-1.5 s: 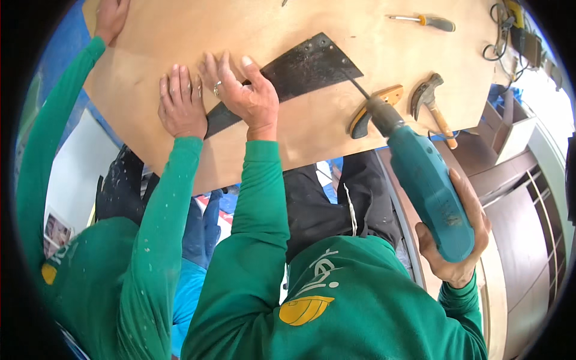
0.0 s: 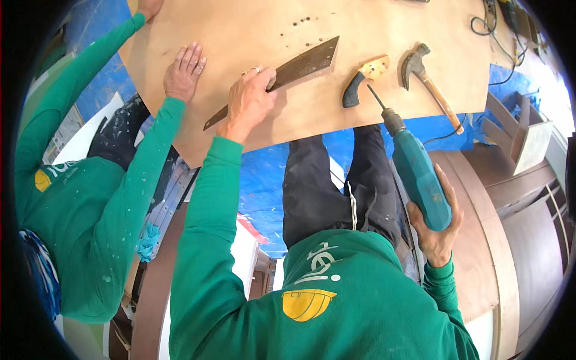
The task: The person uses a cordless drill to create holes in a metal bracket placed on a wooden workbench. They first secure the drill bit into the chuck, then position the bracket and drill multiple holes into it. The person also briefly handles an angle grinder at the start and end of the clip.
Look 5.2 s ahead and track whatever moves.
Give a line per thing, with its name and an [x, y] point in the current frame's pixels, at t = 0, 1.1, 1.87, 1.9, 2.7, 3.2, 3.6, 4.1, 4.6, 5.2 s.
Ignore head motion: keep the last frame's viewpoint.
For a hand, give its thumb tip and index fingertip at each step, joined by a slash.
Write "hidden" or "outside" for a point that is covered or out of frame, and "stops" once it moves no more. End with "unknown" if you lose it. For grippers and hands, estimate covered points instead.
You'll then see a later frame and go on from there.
teal electric drill: [418, 173] [409, 171] [424, 165] [424, 165] [410, 144] [381, 58] [386, 57] [388, 79] [390, 73] [376, 45]
dark metal saw blade: [284, 76] [282, 85] [280, 87] [279, 86] [265, 17] [274, 19] [269, 7] [273, 8] [273, 8] [277, 7]
left hand: [277, 89]/[268, 79] [340, 119]/[329, 112] [273, 105]/[249, 82] [272, 103]/[248, 81] [250, 16]/[235, 26] [259, 1]/outside outside outside outside outside
right hand: [415, 208]/[437, 165] [405, 206]/[425, 167] [420, 197]/[442, 162] [419, 198]/[441, 162] [406, 185]/[428, 143] [382, 96]/[395, 47] [386, 93]/[403, 45] [390, 120]/[405, 68] [390, 111]/[408, 61] [376, 76]/[390, 32]

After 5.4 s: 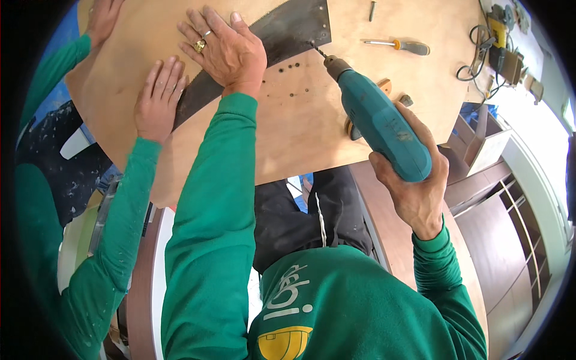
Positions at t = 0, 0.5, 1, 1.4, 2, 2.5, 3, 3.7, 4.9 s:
teal electric drill: [382, 121] [367, 132] [359, 129] [376, 110] [392, 92] [363, 110] [384, 101] [393, 87] [375, 97]
left hand: [240, 15]/[206, 6] [241, 16]/[208, 8] [240, 19]/[207, 10] [237, 22]/[208, 13] [239, 23]/[212, 12] [239, 22]/[214, 11] [239, 22]/[216, 9] [244, 20]/[221, 7] [237, 17]/[214, 6]
right hand: [375, 158]/[397, 108] [374, 173]/[384, 116] [374, 179]/[379, 106] [397, 165]/[390, 80] [409, 144]/[398, 58] [399, 165]/[373, 74] [402, 147]/[392, 69] [411, 124]/[393, 51] [400, 141]/[371, 60]

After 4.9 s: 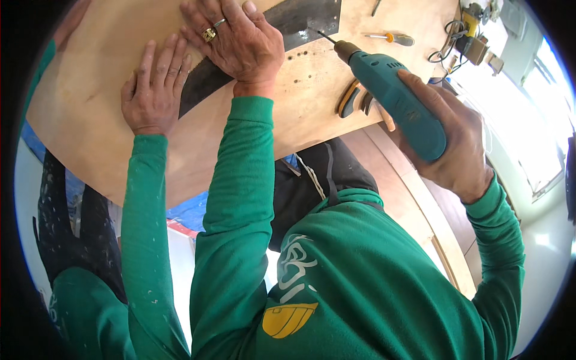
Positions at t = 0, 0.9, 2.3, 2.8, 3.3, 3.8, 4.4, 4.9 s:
teal electric drill: [398, 99] [395, 106] [396, 102] [412, 94] [421, 84] [412, 98] [404, 124] [378, 114]
dark metal saw blade: [283, 29] [280, 31] [281, 29] [280, 29] [281, 30] [275, 28] [255, 21] [255, 20]
left hand: [248, 0]/outside outside [251, 2]/outside [248, 4]/outside [249, 7]/outside [240, 3]/outside outside outside
right hand: [412, 132]/[402, 73] [397, 136]/[402, 82] [407, 145]/[408, 82] [421, 129]/[421, 71] [427, 115]/[427, 60] [411, 130]/[425, 82] [420, 145]/[398, 121] [396, 129]/[374, 110]

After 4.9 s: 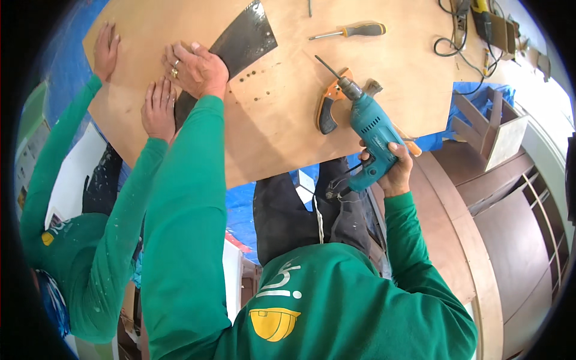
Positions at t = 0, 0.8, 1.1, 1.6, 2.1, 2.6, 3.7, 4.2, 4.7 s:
teal electric drill: [373, 128] [372, 115] [373, 114] [372, 119] [373, 119] [373, 120] [379, 124] [380, 124] [374, 125]
right hand: [394, 144]/[373, 126] [393, 131]/[372, 118] [394, 132]/[372, 117] [392, 135]/[372, 120] [393, 135]/[372, 121] [394, 136]/[373, 123] [400, 134]/[375, 125] [400, 135]/[376, 126] [389, 141]/[374, 121]

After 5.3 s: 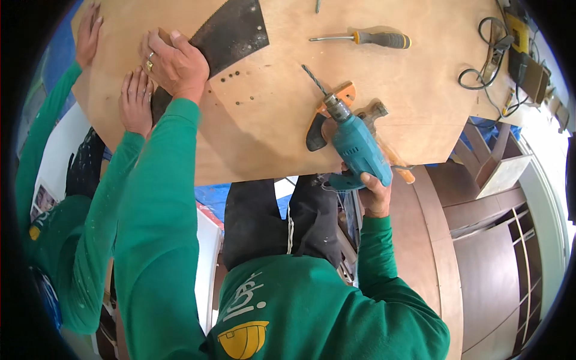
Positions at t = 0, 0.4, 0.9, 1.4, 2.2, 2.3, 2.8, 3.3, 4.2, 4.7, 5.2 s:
teal electric drill: [357, 147] [354, 148] [348, 149] [346, 151] [390, 285] [397, 289] [405, 292] [396, 304] [397, 302] [393, 301] [393, 299]
dark metal saw blade: [214, 49] [212, 47] [212, 49] [211, 49] [190, 92] stops
left hand: [179, 31]/[154, 31] [175, 31]/[149, 33] [174, 31]/[148, 32] [176, 30]/[152, 29] [425, 314]/[428, 285] [430, 332]/[434, 301] [435, 341]/[446, 316] [416, 359]/[440, 320] [419, 354]/[442, 328] [414, 357]/[437, 318] [414, 355]/[442, 316]
right hand: [366, 177]/[364, 143] [359, 178]/[362, 143] [345, 181]/[361, 148] [344, 180]/[361, 146] [350, 281]/[407, 253] [352, 273]/[413, 251] [362, 266]/[421, 247] [355, 274]/[410, 269] [360, 269]/[413, 261] [354, 271]/[414, 266] [354, 272]/[411, 261]

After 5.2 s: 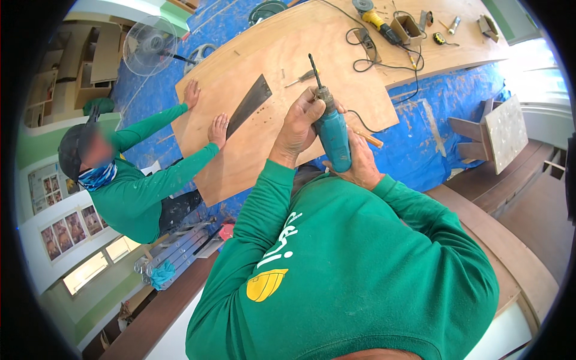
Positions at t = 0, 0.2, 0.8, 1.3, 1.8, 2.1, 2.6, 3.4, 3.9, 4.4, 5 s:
teal electric drill: [333, 135] [333, 134] [336, 132] [335, 132] [338, 133] [340, 133] [343, 131] [344, 133] [364, 136] [384, 109] [345, 118]
left hand: [319, 101]/[333, 94] [320, 100]/[330, 91] [321, 99]/[337, 92] [318, 96]/[341, 96] [324, 96]/[339, 95] [324, 95]/[345, 96] [327, 92]/[351, 92] [344, 98]/[342, 97] [357, 104]/[354, 104] [375, 80]/[379, 82] [301, 91]/[323, 80]
right hand: [327, 165]/[344, 125] [327, 165]/[345, 124] [329, 164]/[349, 123] [328, 165]/[349, 124] [330, 166]/[350, 126] [331, 165]/[350, 125] [334, 165]/[355, 122] [357, 172]/[354, 129] [355, 136]/[360, 114] [379, 115]/[381, 94] [394, 115]/[390, 117]

